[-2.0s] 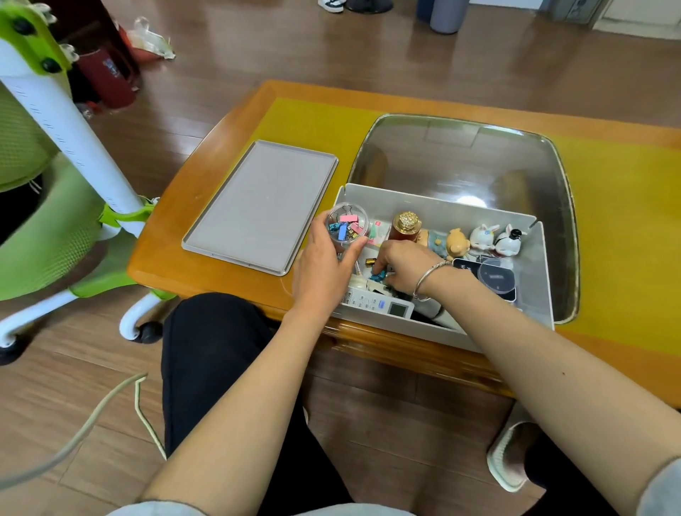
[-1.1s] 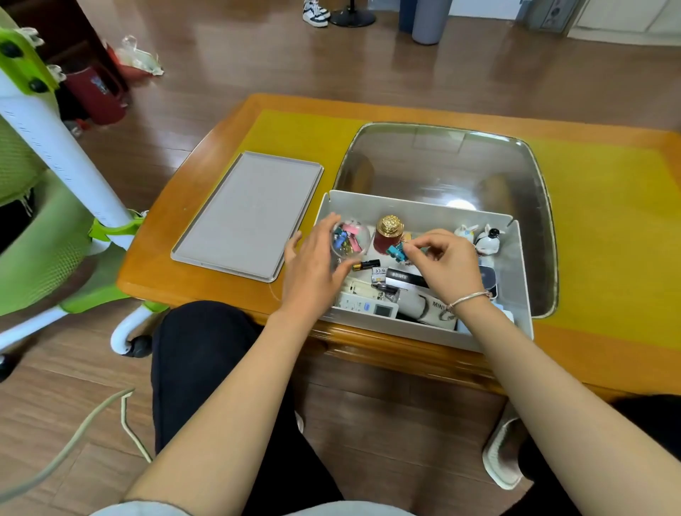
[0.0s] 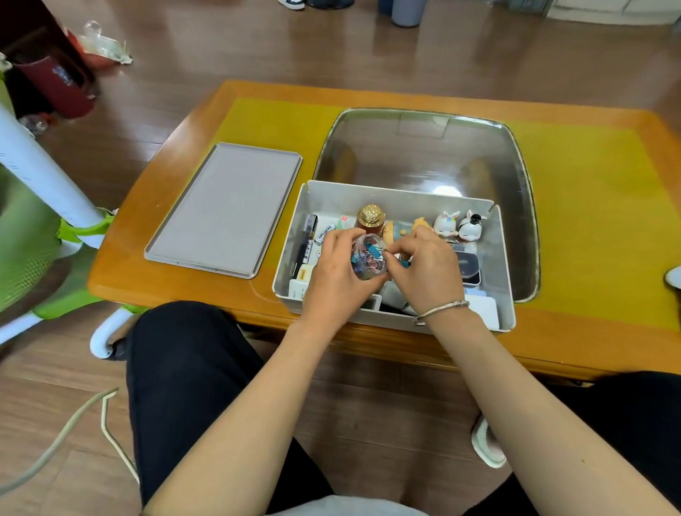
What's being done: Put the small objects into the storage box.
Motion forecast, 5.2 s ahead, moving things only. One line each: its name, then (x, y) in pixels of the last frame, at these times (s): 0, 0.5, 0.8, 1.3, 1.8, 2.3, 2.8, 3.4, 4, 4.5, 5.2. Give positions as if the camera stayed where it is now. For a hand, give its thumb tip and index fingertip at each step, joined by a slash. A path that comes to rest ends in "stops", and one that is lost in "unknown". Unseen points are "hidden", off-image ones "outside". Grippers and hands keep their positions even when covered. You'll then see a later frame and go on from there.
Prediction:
clear round jar of binder clips: (368, 256) (368, 257) (365, 253) (365, 257) (364, 256) (359, 255) (358, 247) (352, 248) stops
blue binder clip: (375, 253) (374, 261) (371, 250) (360, 249) (357, 248) (358, 253) (353, 241) (346, 242) hidden hidden hidden
clear round jar lid: (466, 265) (466, 265) (466, 265) (466, 265) (466, 265) (466, 265) (466, 265) (466, 265) (454, 258) (452, 250) (401, 233)
left hand: (388, 272)/(362, 230) (390, 274)/(362, 232) (387, 272)/(363, 229) (387, 274)/(372, 229) (383, 271)/(369, 229) (383, 266)/(369, 228) (372, 246)/(361, 222) (363, 235)/(356, 227) (355, 234)/(353, 226) (349, 243)/(357, 228) (360, 242)/(365, 233)
right hand: (385, 250)/(388, 247) (381, 255)/(377, 248) (389, 259)/(373, 250) (374, 248)/(361, 239) (383, 257)/(361, 234) (377, 252)/(357, 243) (373, 247)/(368, 238) (388, 257)/(370, 241) (455, 260)/(464, 262) (444, 264)/(453, 265) (412, 231)/(409, 221)

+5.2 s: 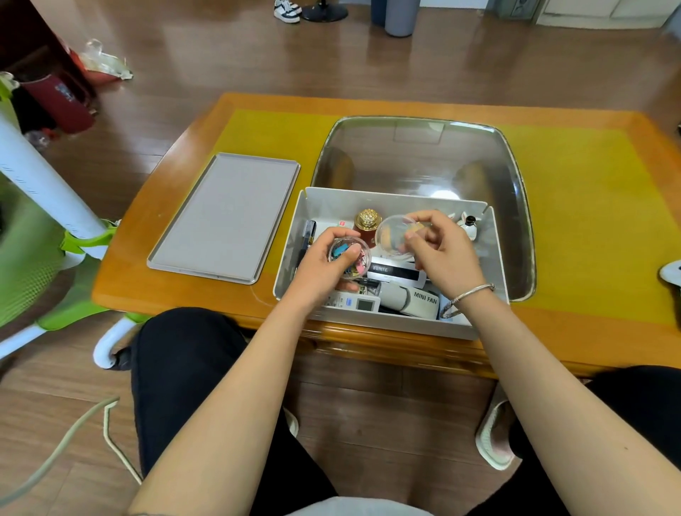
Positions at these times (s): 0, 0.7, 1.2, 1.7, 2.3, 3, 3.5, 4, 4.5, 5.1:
clear round jar of binder clips: (349, 256) (350, 261) (356, 251) (357, 250) (370, 254) (361, 254) (360, 242) (348, 250) stops
clear round jar lid: (397, 235) (378, 243) (359, 246) (357, 246) (372, 251) (375, 253) (379, 238) (378, 240) (376, 241) (368, 249)
left hand: (358, 245)/(362, 237) (347, 239)/(358, 239) (345, 229)/(360, 226) (348, 236)/(354, 230) (360, 243)/(364, 248) (355, 235)/(358, 235) (338, 225)/(356, 223) (351, 236)/(354, 232) (341, 234)/(352, 232) (347, 241)/(356, 224)
right hand: (407, 234)/(404, 223) (390, 233)/(387, 227) (371, 236)/(368, 229) (369, 240)/(369, 231) (380, 240)/(373, 242) (366, 268)/(370, 222) (371, 264)/(376, 212) (369, 264)/(375, 215) (368, 262)/(375, 215) (357, 269)/(370, 223)

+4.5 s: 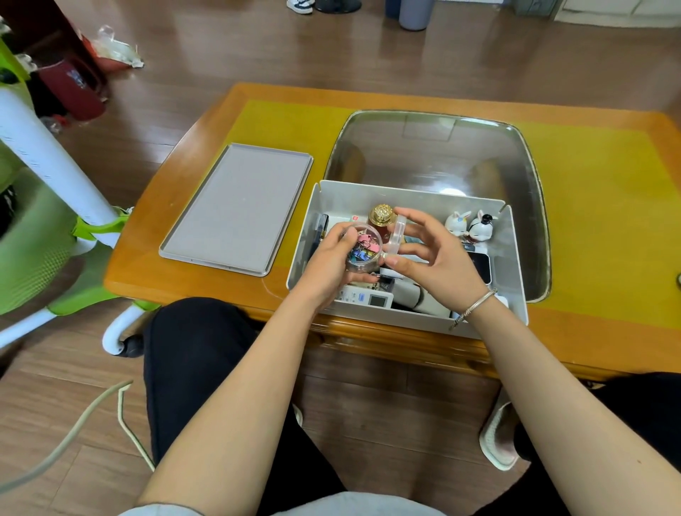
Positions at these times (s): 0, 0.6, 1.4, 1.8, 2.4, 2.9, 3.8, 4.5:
clear round jar of binder clips: (363, 247) (366, 248) (374, 243) (380, 246) (362, 240) (362, 247) (384, 241) (409, 220)
clear round jar lid: (396, 236) (386, 244) (377, 240) (382, 243) (369, 238) (371, 246) (397, 243) (420, 221)
left hand: (356, 229)/(368, 227) (362, 236)/(372, 219) (376, 244)/(374, 230) (377, 241)/(379, 230) (356, 216)/(354, 218) (354, 227)/(366, 221) (407, 266)/(369, 203) (370, 244)/(339, 218)
right hand: (385, 258)/(393, 210) (373, 264)/(387, 218) (392, 232)/(380, 237) (397, 234)/(384, 236) (357, 262)/(365, 213) (368, 246)/(368, 238) (386, 220)/(376, 239) (412, 209)/(415, 211)

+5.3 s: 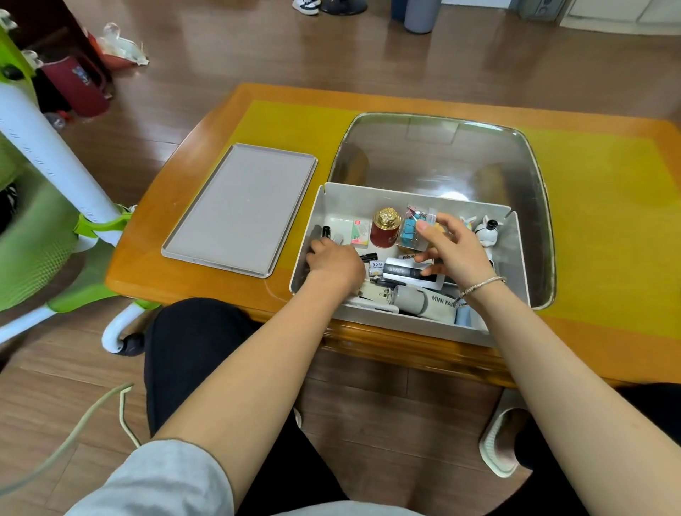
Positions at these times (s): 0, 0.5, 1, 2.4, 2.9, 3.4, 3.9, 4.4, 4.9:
clear round jar of binder clips: (416, 230) (418, 232) (419, 228) (368, 198) (340, 224) (346, 213) (340, 207) (338, 225) (341, 228)
clear round jar lid: (429, 230) (431, 232) (432, 229) (377, 194) (341, 219) (347, 203) (343, 197) (343, 213) (343, 226)
bunch of black pens: (321, 234) (333, 237) hidden (357, 259) (354, 255) (339, 258) stops
left hand: (348, 262)/(338, 252) (351, 265)/(334, 251) (364, 271)/(372, 268) (369, 272)/(349, 256) (350, 257)/(343, 257) (351, 228)/(332, 187) (345, 218)/(326, 196) (336, 229)/(329, 210) (354, 241)/(333, 214)
right hand: (417, 222)/(422, 216) (420, 226)/(425, 218) (421, 221)/(427, 213) (364, 215)/(372, 172) (343, 240)/(327, 204) (346, 207)/(338, 196) (343, 202)/(342, 202) (360, 238)/(353, 234) (361, 251)/(352, 246)

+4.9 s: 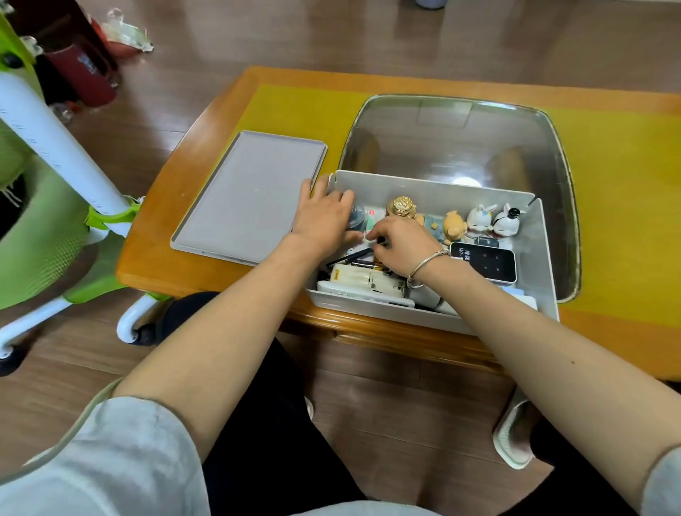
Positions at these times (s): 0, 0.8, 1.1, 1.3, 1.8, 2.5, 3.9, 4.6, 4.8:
black and white stapler: (434, 263) (434, 263) (434, 263) (434, 263) (434, 263) (434, 263) (432, 267) (542, 247) (541, 250)
bunch of black pens: (350, 257) (350, 257) (350, 257) (350, 257) (350, 257) (350, 257) (374, 236) (420, 272) (420, 272)
left hand: (367, 232)/(344, 203) (359, 224)/(356, 200) (354, 220)/(353, 200) (355, 220)/(354, 198) (366, 233)/(350, 199) (374, 225)/(366, 202) (351, 230)/(355, 220) (427, 264)/(433, 236) (445, 268)/(442, 239)
right hand: (374, 242)/(364, 237) (373, 248)/(369, 237) (375, 244)/(370, 233) (373, 247)/(370, 234) (392, 218)/(400, 191) (404, 210)/(411, 175) (430, 269)/(425, 251) (523, 246)/(528, 230) (515, 249)/(518, 232)

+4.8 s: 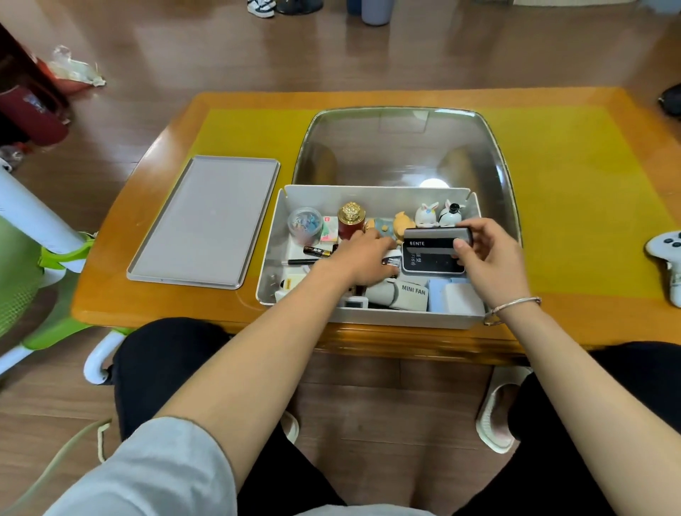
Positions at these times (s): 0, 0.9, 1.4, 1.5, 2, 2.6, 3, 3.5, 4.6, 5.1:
black and white stapler: (437, 239) (446, 240) (418, 261) (418, 261) (418, 261) (418, 261) (418, 261) (418, 261) hidden hidden
white and grey mini fan: (397, 294) (397, 294) (397, 294) (397, 294) (388, 289) (427, 229) (429, 233) (425, 238) (436, 238) (436, 238)
cream remote control: (327, 286) (327, 286) (327, 286) (327, 286) (327, 286) (327, 286) (336, 284) (336, 280) (366, 268) (443, 265)
white remote control with display: (349, 302) (349, 302) (349, 302) (349, 302) (349, 302) (349, 302) (349, 302) (338, 298) (369, 299) (370, 290)
blue and white eraser: hidden (376, 246) (332, 229) (327, 235) (316, 245) hidden hidden hidden (290, 256) (290, 256)
left hand: (398, 267)/(394, 239) (379, 259)/(370, 246) (329, 241)/(328, 234) (320, 244)/(324, 236) (303, 252)/(320, 229) (341, 292)/(331, 268) (328, 300)/(333, 273) (328, 302)/(329, 276) (348, 302)/(343, 267) (345, 304)/(350, 280)
right hand: (454, 241)/(455, 225) (458, 239)/(458, 223) (450, 232)/(453, 213) (414, 254)/(415, 236) (385, 302)/(384, 277) (438, 240)/(426, 215) (406, 271)/(398, 230) (429, 248)/(406, 211) (382, 264)/(378, 260) (466, 251)/(463, 239)

